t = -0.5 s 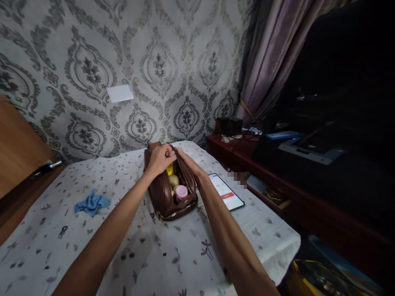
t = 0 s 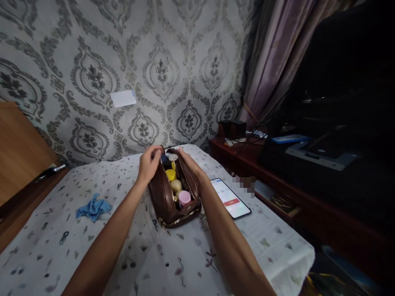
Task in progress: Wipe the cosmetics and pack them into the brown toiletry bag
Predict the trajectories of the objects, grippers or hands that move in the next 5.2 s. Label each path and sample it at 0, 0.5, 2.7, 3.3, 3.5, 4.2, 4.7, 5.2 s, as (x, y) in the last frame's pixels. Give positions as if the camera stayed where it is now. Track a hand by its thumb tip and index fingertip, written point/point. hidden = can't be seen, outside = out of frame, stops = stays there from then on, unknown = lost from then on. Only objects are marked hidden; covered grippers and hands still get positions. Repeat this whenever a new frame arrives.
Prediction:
left hand: (159, 150)/(162, 149) (170, 169)/(168, 157) (161, 143)/(158, 145) (164, 143)/(162, 139) (165, 143)/(164, 142) (165, 156)/(169, 150) (175, 176)/(180, 161) (180, 194)/(187, 176)

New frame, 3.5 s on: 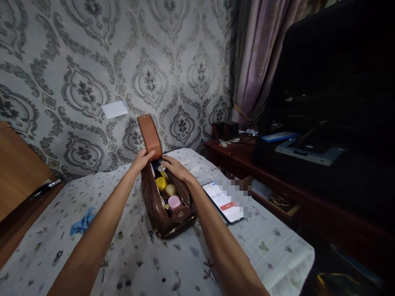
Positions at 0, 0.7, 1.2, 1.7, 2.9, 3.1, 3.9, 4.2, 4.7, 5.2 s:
brown toiletry bag: (167, 199) (167, 197) (167, 198) (166, 198) (163, 196) (163, 195) (161, 194) (160, 195) stops
left hand: (157, 151)/(156, 149) (157, 164)/(161, 158) (166, 185)/(170, 169) (172, 203)/(177, 183) (162, 203)/(177, 188) (167, 203)/(180, 191) (179, 214)/(181, 191) (177, 211)/(181, 191) (175, 212)/(179, 194) (170, 216)/(177, 203)
right hand: (160, 162)/(158, 156) (162, 163)/(156, 157) (165, 173)/(160, 160) (168, 183)/(166, 165) (182, 189)/(176, 176) (183, 188)/(176, 178) (181, 189)/(178, 178) (182, 189)/(179, 178) (180, 191)/(177, 178) (177, 192)/(173, 178)

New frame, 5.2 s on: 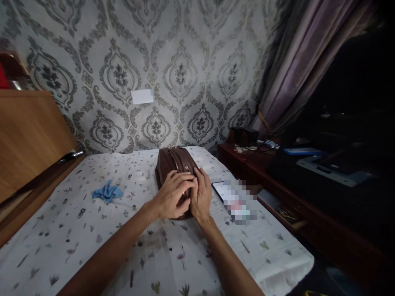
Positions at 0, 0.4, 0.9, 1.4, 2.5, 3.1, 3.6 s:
left hand: (188, 198)/(197, 188) (162, 148)/(161, 150) (166, 148)/(164, 149) unknown
right hand: (195, 180)/(192, 168) (192, 183)/(193, 169) (185, 186)/(192, 170) stops

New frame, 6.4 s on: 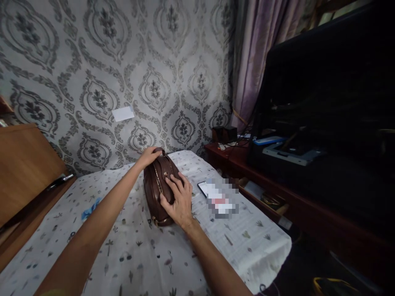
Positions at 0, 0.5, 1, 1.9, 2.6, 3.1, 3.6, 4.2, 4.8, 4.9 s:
left hand: (162, 151)/(160, 155) (166, 148)/(164, 155) (166, 160)/(166, 156) (173, 187)/(169, 169) (150, 161)/(149, 147) (153, 158)/(153, 158) (152, 156)/(154, 160) (161, 158)/(160, 150) (163, 155)/(163, 157) (163, 154)/(164, 158)
right hand: (164, 193)/(165, 179) (163, 193)/(164, 180) (169, 188)/(178, 172) (182, 181)/(179, 172) (166, 190)/(171, 176) (166, 191)/(170, 178) unknown

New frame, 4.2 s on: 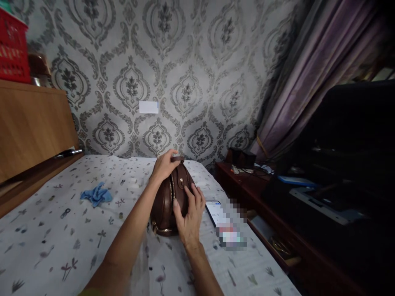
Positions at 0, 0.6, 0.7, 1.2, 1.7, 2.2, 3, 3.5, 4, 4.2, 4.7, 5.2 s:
left hand: (178, 161)/(178, 154) (181, 160)/(181, 162) (182, 159)/(181, 163) (169, 157)/(169, 158) (169, 156)/(168, 162) (180, 165)/(185, 158) (188, 161)/(184, 168) (174, 165)/(172, 163) (169, 160)/(170, 157) (169, 161)/(171, 157) (173, 164)/(175, 161) (177, 196)/(180, 187)
right hand: (177, 200)/(183, 187) (177, 200)/(183, 187) (176, 199)/(183, 187) (177, 199)/(183, 186) (175, 200)/(184, 187) (175, 200)/(183, 187) (175, 200)/(182, 187) (176, 200)/(184, 186) (176, 199)/(184, 185) (176, 200)/(183, 185) (176, 199)/(183, 186) (193, 184)/(191, 179)

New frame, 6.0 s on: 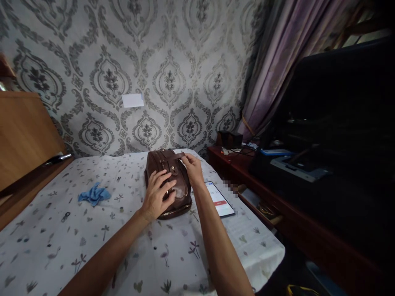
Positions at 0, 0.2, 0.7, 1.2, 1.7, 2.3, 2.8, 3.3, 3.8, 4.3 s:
left hand: (172, 190)/(176, 183) (172, 190)/(176, 183) (172, 190)/(176, 183) (172, 190)/(176, 183) (171, 190)/(176, 182) (157, 160)/(157, 156) (159, 159)/(160, 159) (161, 158)/(161, 162) (165, 160)/(162, 166) (169, 167)/(167, 161)
right hand: (181, 155)/(178, 158) (182, 155)/(179, 160) (183, 154)/(180, 161) (183, 163)/(179, 165) (189, 166)/(183, 165) (175, 183)/(190, 171) (174, 184)/(189, 171) (174, 184)/(189, 171) (174, 183)/(189, 171) (177, 182)/(189, 171)

